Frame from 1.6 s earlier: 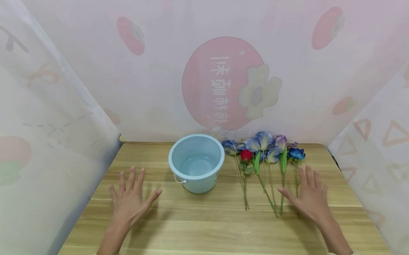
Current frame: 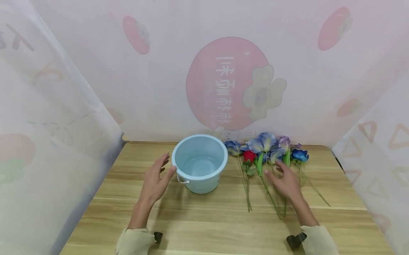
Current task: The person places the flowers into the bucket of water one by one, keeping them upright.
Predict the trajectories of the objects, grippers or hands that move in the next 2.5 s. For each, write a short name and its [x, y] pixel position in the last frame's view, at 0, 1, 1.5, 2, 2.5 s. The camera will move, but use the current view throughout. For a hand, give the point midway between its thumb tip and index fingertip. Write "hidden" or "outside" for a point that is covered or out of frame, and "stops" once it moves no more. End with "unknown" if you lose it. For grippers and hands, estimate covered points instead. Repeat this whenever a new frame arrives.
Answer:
blue iris flower: [267, 162] [266, 162] [267, 157] [267, 145] hidden
right hand: [262, 164] [257, 161] [259, 158] [257, 148] unknown

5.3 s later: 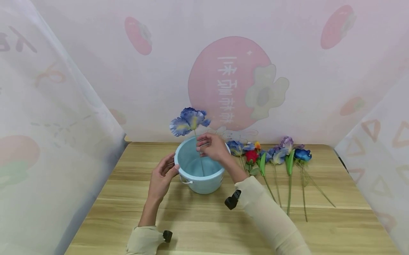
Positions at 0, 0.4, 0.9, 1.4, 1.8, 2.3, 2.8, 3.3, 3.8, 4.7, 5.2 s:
blue iris flower: [197, 140] [195, 144] [194, 147] stops
right hand: [190, 144] [188, 148] [188, 149] [197, 143] [217, 140] [239, 145] [249, 155] [248, 163] [244, 167] [242, 172] [247, 167]

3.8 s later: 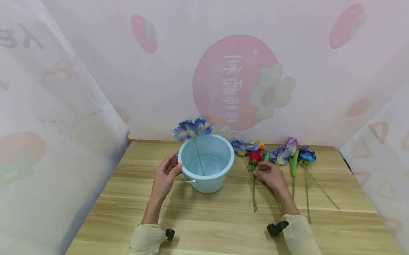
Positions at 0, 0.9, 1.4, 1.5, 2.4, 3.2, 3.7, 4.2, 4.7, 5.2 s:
red rose: [254, 171] [252, 173] [256, 170] [257, 170] [254, 176] [256, 153] [250, 136] [239, 128] [224, 128] [215, 135]
right hand: [248, 167] [245, 172] [250, 167] [251, 166] [247, 174] [247, 148] [240, 132] [230, 123] [216, 123] [206, 129]

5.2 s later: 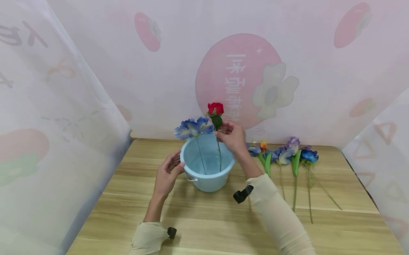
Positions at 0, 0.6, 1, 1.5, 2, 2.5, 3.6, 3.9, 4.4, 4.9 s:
red rose: [217, 134] [213, 141] [211, 143] stops
orange-yellow tulip: [268, 174] [268, 174] [268, 174] [268, 174] [268, 174] [268, 174] [268, 174] [268, 171] [268, 170] [268, 162]
right hand: [209, 129] [205, 135] [205, 137] [219, 134] [241, 137] [257, 143] [261, 164] [259, 165] [259, 164] [259, 154]

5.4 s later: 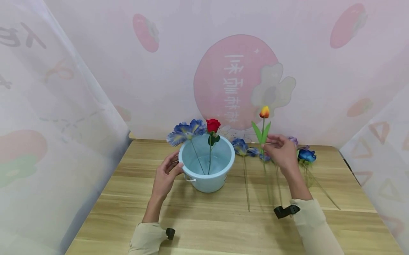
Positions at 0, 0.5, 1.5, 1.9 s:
orange-yellow tulip: [263, 149] [252, 136] [228, 117] [216, 119]
right hand: [256, 140] [246, 126] [225, 104] [213, 110]

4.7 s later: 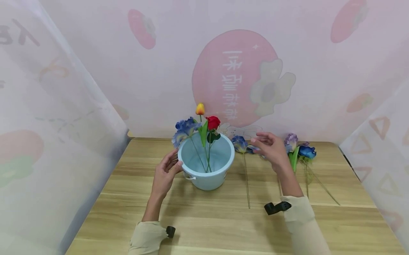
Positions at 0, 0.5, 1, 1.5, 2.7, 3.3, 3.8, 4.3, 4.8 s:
blue iris flower: [245, 161] [245, 161] [245, 161] [245, 161] [247, 149] [250, 129] [243, 114] [234, 107] [226, 116]
right hand: [246, 136] [248, 144] [244, 155] [239, 163] [239, 155] [241, 136] [233, 123] [222, 117] [216, 125]

